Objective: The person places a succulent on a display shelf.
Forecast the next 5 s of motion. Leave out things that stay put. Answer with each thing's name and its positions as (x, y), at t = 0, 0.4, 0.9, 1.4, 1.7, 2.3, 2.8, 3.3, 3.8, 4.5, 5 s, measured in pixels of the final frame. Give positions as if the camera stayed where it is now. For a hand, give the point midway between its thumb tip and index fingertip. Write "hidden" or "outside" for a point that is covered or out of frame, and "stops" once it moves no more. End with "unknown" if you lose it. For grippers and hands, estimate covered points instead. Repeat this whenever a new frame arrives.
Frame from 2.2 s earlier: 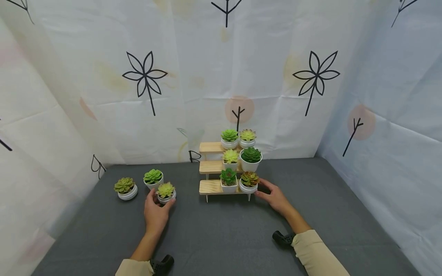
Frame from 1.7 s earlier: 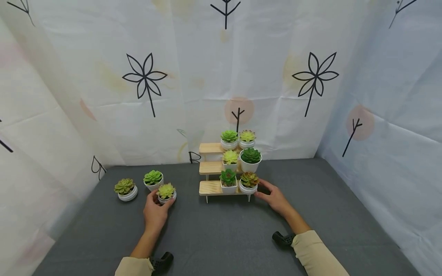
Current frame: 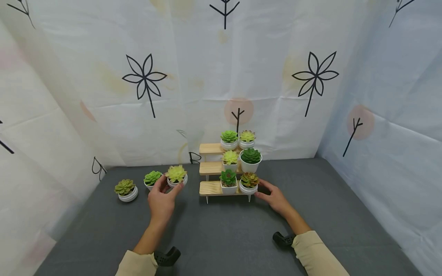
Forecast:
pale yellow-green succulent in ribbed white pot: (177, 176) (178, 167) (188, 155) (193, 149) (196, 146) (198, 143) (203, 141) (206, 140) stops
left hand: (172, 179) (175, 169) (184, 157) (190, 151) (193, 149) (196, 145) (199, 143) (202, 143) (203, 144) (193, 159) (189, 171)

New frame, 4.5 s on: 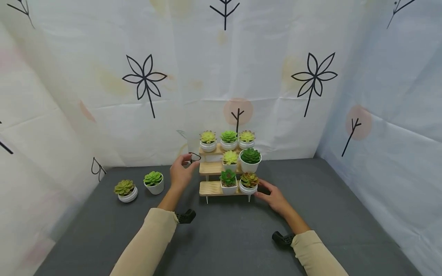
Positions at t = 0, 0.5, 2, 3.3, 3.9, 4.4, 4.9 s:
bright green succulent in tapered white pot: (154, 182) (154, 182) (154, 182) (150, 178) (152, 179) (157, 180) (163, 178)
left hand: (193, 159) (189, 172) (152, 192) (146, 178) (148, 179) (153, 180) (159, 177)

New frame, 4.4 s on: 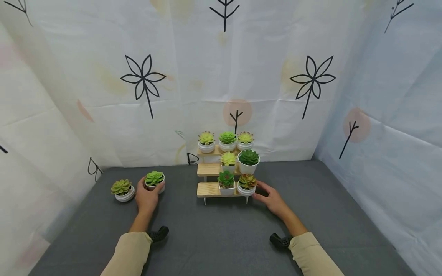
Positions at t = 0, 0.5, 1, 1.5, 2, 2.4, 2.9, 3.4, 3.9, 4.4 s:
bright green succulent in tapered white pot: (155, 181) (161, 179) (168, 176) (177, 170) (184, 165) (189, 163) (196, 162) (201, 162) (204, 162) (207, 162)
left hand: (150, 181) (157, 178) (164, 174) (173, 168) (181, 164) (186, 161) (194, 160) (198, 160) (201, 161) (203, 161)

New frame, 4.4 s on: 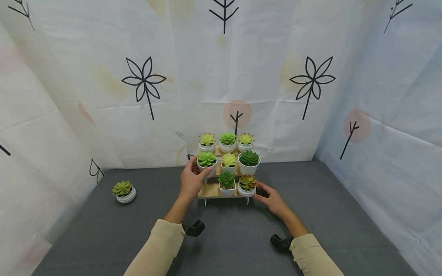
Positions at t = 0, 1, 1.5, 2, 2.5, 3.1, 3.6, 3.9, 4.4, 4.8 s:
left hand: (203, 162) (195, 171) (182, 179) (169, 185) (151, 193) (139, 200) (126, 202) (120, 202) (114, 198) (115, 197)

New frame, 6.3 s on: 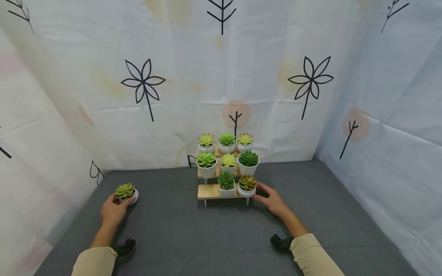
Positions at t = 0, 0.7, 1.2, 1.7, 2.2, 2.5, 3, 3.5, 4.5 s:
olive-green succulent in ribbed white pot: (126, 194) (138, 197) (146, 198) (154, 198) (164, 197) (168, 196) (176, 193) (183, 190) (195, 188)
left hand: (122, 197) (135, 200) (143, 201) (151, 202) (162, 199) (166, 198) (175, 195) (182, 192) (194, 190)

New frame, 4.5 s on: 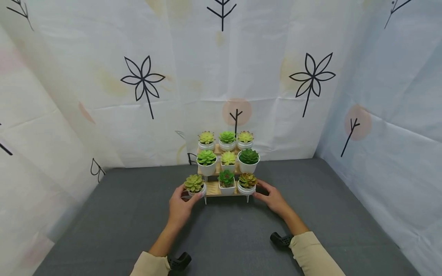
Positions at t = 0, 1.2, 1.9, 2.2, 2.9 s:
olive-green succulent in ribbed white pot: (195, 186) (200, 184) (204, 186) (207, 186) hidden
left hand: (194, 188) (198, 187) (202, 189) (204, 189) unknown

